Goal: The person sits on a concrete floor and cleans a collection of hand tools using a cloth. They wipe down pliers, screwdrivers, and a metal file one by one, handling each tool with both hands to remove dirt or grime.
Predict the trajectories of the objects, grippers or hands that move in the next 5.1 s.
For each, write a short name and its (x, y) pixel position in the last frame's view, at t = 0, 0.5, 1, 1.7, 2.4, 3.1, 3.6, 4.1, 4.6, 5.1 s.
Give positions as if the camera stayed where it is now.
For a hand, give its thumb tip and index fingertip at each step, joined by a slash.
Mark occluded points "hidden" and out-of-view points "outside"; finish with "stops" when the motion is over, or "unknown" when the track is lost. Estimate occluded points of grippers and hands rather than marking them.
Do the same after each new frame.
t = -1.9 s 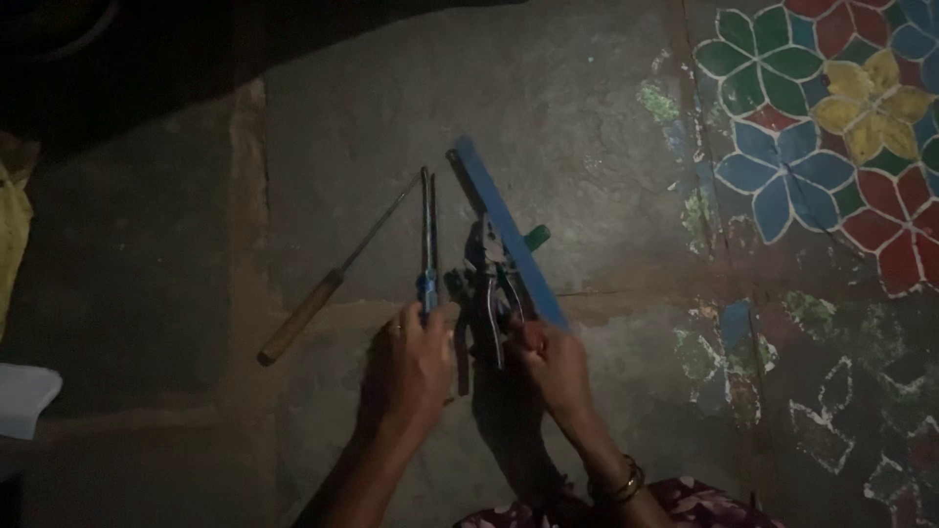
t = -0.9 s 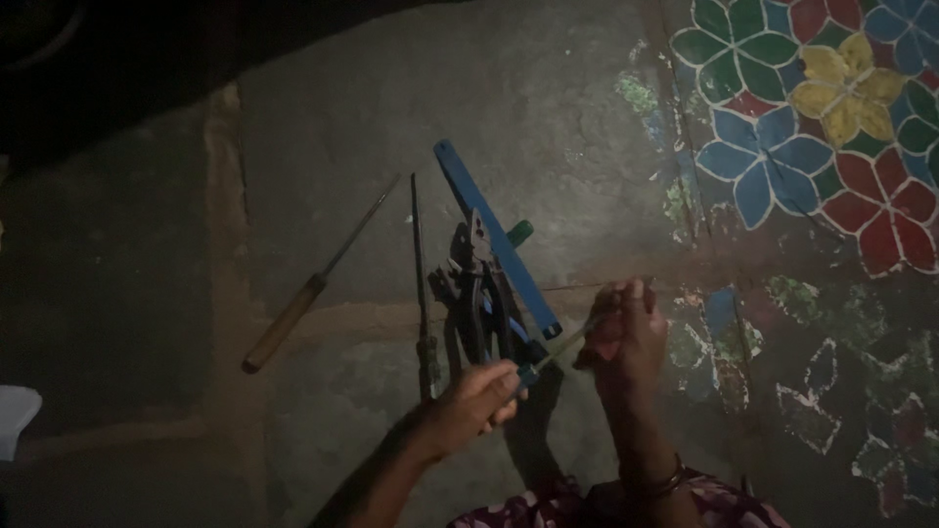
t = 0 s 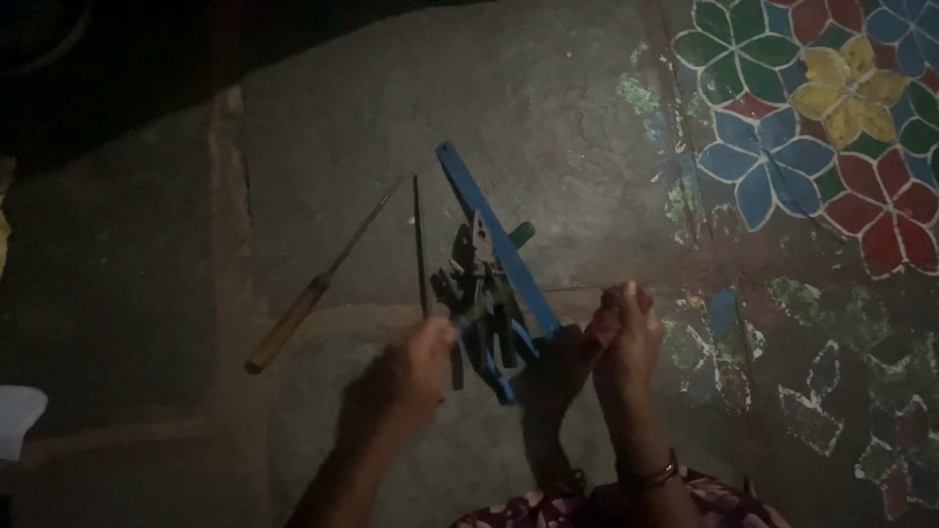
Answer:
red cloth: (599, 331) (590, 328) (573, 337) (600, 332) (509, 372) (630, 332) (549, 356) (597, 340) (590, 343) (500, 375)
blue-handled screwdriver: (477, 311) (395, 286) (411, 295) stops
long dark-handled screwdriver: (423, 287) (423, 287) (423, 284) (584, 319) (549, 297) (565, 332) (565, 314) (568, 324) (567, 330) (499, 276)
left hand: (436, 343)/(440, 364) (400, 327)/(383, 323) (424, 347)/(412, 349) (516, 378)/(507, 395) (494, 359)/(504, 364) (481, 379)/(475, 383) (497, 379)/(480, 368) (504, 383)/(492, 372) (509, 376)/(503, 386) (467, 343)/(471, 348)
right hand: (628, 287)/(617, 294) (616, 287)/(602, 294) (595, 292)/(583, 296) (616, 280)/(601, 289) (503, 346)/(499, 339) (677, 290)/(649, 288) (556, 314)/(550, 315) (612, 293)/(599, 301) (599, 295)/(585, 307) (498, 333)/(501, 342)

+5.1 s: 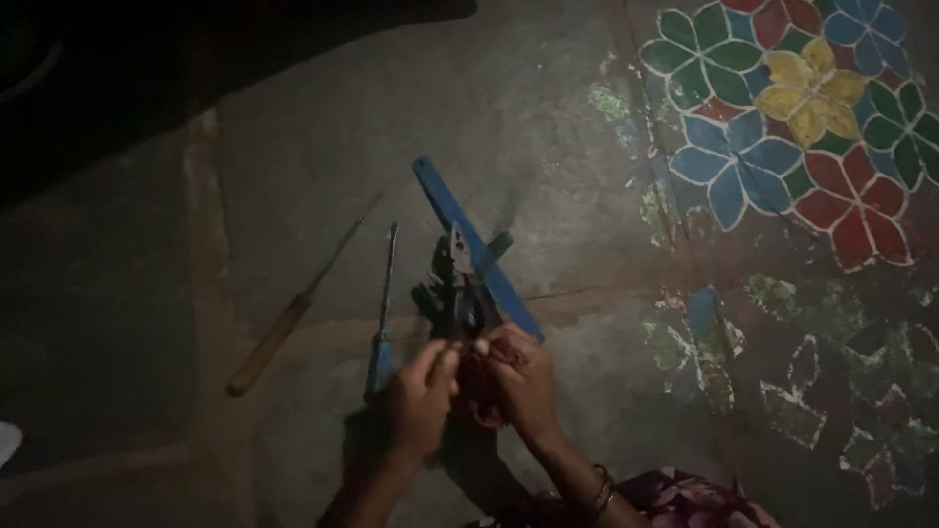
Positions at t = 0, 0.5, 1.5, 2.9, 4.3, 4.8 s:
red cloth: (486, 384) (501, 385) (523, 352) (543, 364) (504, 338) (502, 327)
long dark-handled screwdriver: (480, 286) (418, 305) stops
wooden-handled metal file: (307, 295) (307, 295) (505, 352) (536, 333) (344, 294) (355, 293)
left hand: (451, 353)/(456, 358) (420, 344)/(410, 349) (475, 371)/(473, 347) (487, 385)/(491, 381) (357, 342)/(331, 324) (418, 340)/(409, 318)
right hand: (481, 342)/(485, 351) (496, 332)/(497, 342) (538, 315)/(531, 313) (549, 313)/(539, 321) (494, 336)/(492, 324) (495, 351)/(504, 308)

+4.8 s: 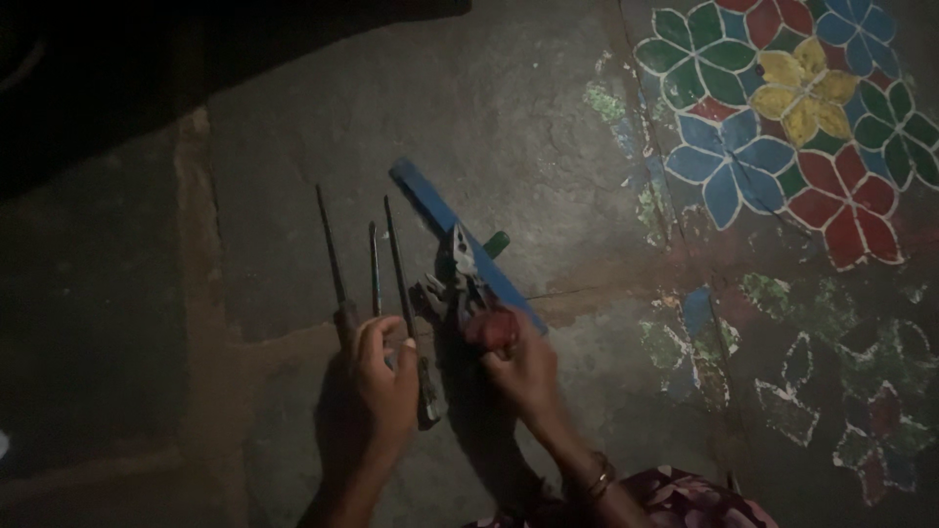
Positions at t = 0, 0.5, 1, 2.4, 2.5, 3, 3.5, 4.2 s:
red cloth: (493, 329) (446, 382) (499, 291) (503, 302) (515, 301) hidden hidden hidden
dark metal pliers: (469, 285) (400, 332) (495, 372) (491, 383) (496, 391) (482, 372) (484, 373) (475, 353)
left hand: (409, 342)/(399, 320) (400, 331)/(425, 311) (485, 371)/(492, 393) (489, 378)/(501, 388) (507, 397)/(497, 366) (484, 408)/(477, 360) (473, 410)/(471, 354) (478, 390)/(454, 323)
right hand: (486, 353)/(495, 310) (457, 392)/(438, 351) (525, 323)/(511, 283) (516, 320)/(511, 299) (537, 309)/(527, 300) (484, 349)/(499, 351) (483, 342)/(496, 344) (481, 345)/(483, 317)

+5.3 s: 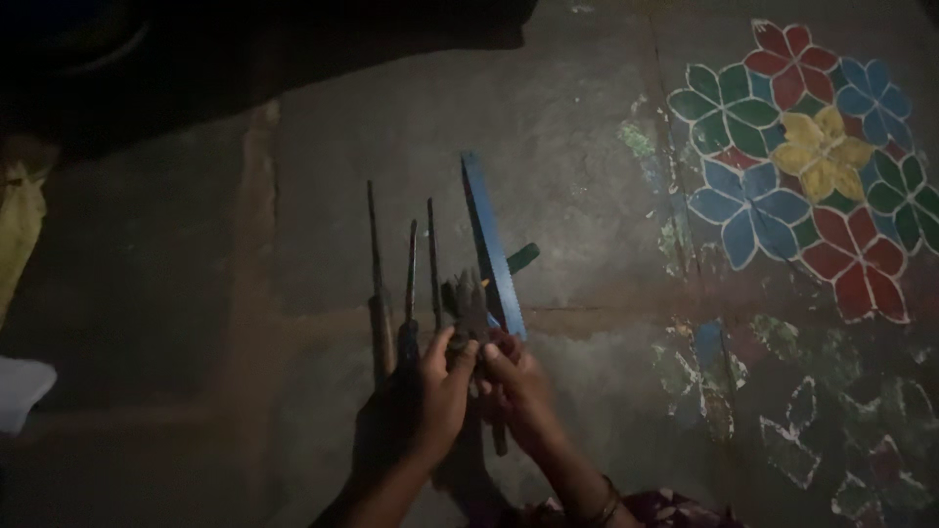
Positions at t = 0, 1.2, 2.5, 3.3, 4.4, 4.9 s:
red cloth: hidden (490, 414) (456, 401) (456, 390) (485, 359) (471, 384)
dark metal pliers: (472, 340) (451, 330) (425, 335) (425, 331) (385, 316) (378, 321)
blue-handled pliers: (488, 329) (488, 329) (488, 329) (488, 329) (467, 333) (455, 339)
left hand: (471, 346)/(464, 328) (440, 333)/(431, 322) (426, 324)/(442, 301) (421, 315)/(432, 300) (402, 330)/(375, 297) (454, 335)/(459, 310)
right hand: (490, 346)/(477, 347) (478, 373)/(464, 374) (462, 397)/(439, 366) (451, 402)/(438, 395) (479, 381)/(476, 361) (469, 388)/(455, 384)

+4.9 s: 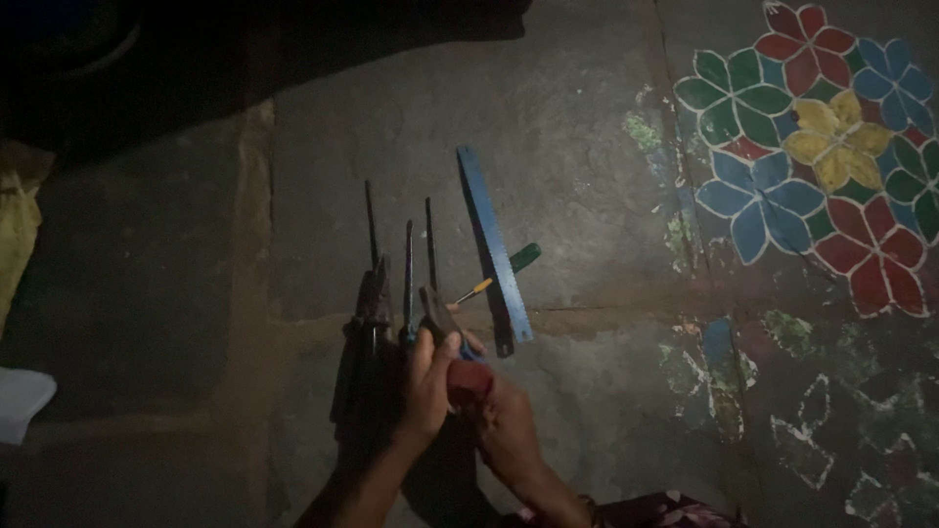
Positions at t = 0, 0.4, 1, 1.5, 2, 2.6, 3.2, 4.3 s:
red cloth: (469, 383) (482, 385) (518, 337) (513, 336) (476, 353) (499, 399) (503, 398) (510, 404)
blue-handled pliers: (452, 337) (441, 345) (495, 403) (488, 404) (448, 363) (489, 343) (473, 342) (494, 342)
left hand: (451, 333)/(457, 307) (431, 326)/(448, 320) (508, 400)/(502, 367) (508, 398)/(501, 358) (456, 335)/(467, 325) (478, 349)/(478, 336) (455, 340)/(456, 336) (483, 354)/(494, 361)
right hand: (467, 388)/(453, 383) (463, 396)/(468, 389) (519, 343)/(517, 329) (517, 340)/(510, 333) (480, 363)/(472, 351) (517, 341)/(495, 372) (500, 344)/(487, 366) (511, 343)/(494, 351)

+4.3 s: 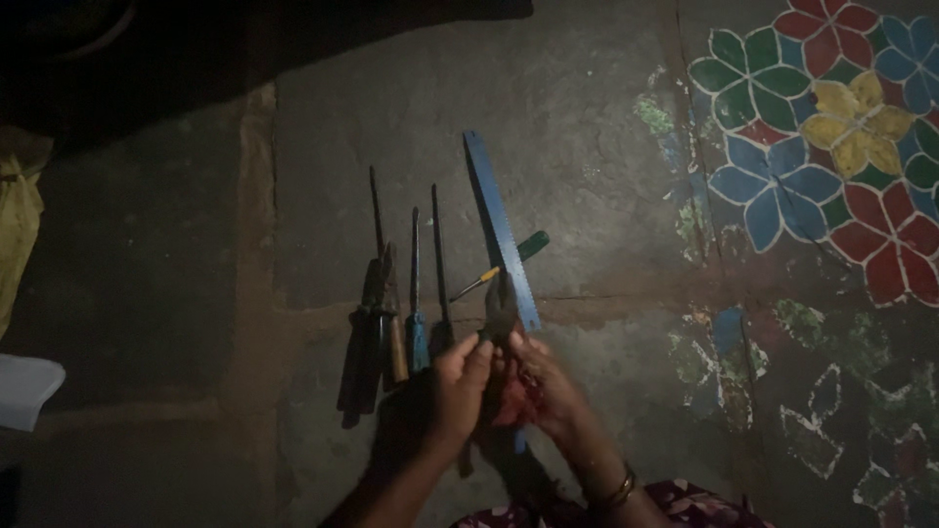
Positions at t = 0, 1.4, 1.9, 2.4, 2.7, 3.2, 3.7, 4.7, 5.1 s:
red cloth: (515, 396) (495, 376) (500, 405) (510, 369) (521, 347) hidden hidden hidden hidden
blue-handled screwdriver: (417, 295) (417, 295) (417, 295) (417, 295) (417, 295) (417, 295) (412, 282) (430, 274) (426, 270)
long dark-handled screwdriver: (442, 296) (442, 296) (442, 296) (442, 296) (442, 296) (442, 296) (416, 317) (429, 332) (422, 332)
wooden-handled metal file: (386, 276) (386, 276) (386, 276) (386, 276) (386, 276) (386, 276) (356, 368) (395, 374) (391, 365)
dark metal pliers: (379, 311) (379, 311) (385, 277) (380, 303) (374, 291) (470, 329) (474, 294) (465, 282) (462, 278)
blue-handled pliers: (500, 334) (480, 331) (487, 310) (451, 312) (451, 312) (451, 312) (449, 324) (449, 307) (449, 301)
blue hacksaw blade: (502, 229) (502, 229) (502, 229) (502, 233) (497, 232) (499, 246) (499, 255) stops
left hand: (488, 346)/(499, 353) (475, 343)/(481, 340) (421, 317)/(399, 288) (396, 313)/(359, 296) (396, 291)/(380, 282) (480, 334)/(465, 296) (470, 343)/(428, 292) (466, 350)/(434, 294) (448, 342)/(430, 289)
right hand: (516, 336)/(500, 343) (493, 362)/(488, 351) (511, 342)/(500, 354) (511, 338)/(510, 336) (532, 329)/(527, 317) (537, 315)/(529, 295) (477, 323)/(474, 291) (463, 264)/(458, 238) (460, 314)/(448, 287)

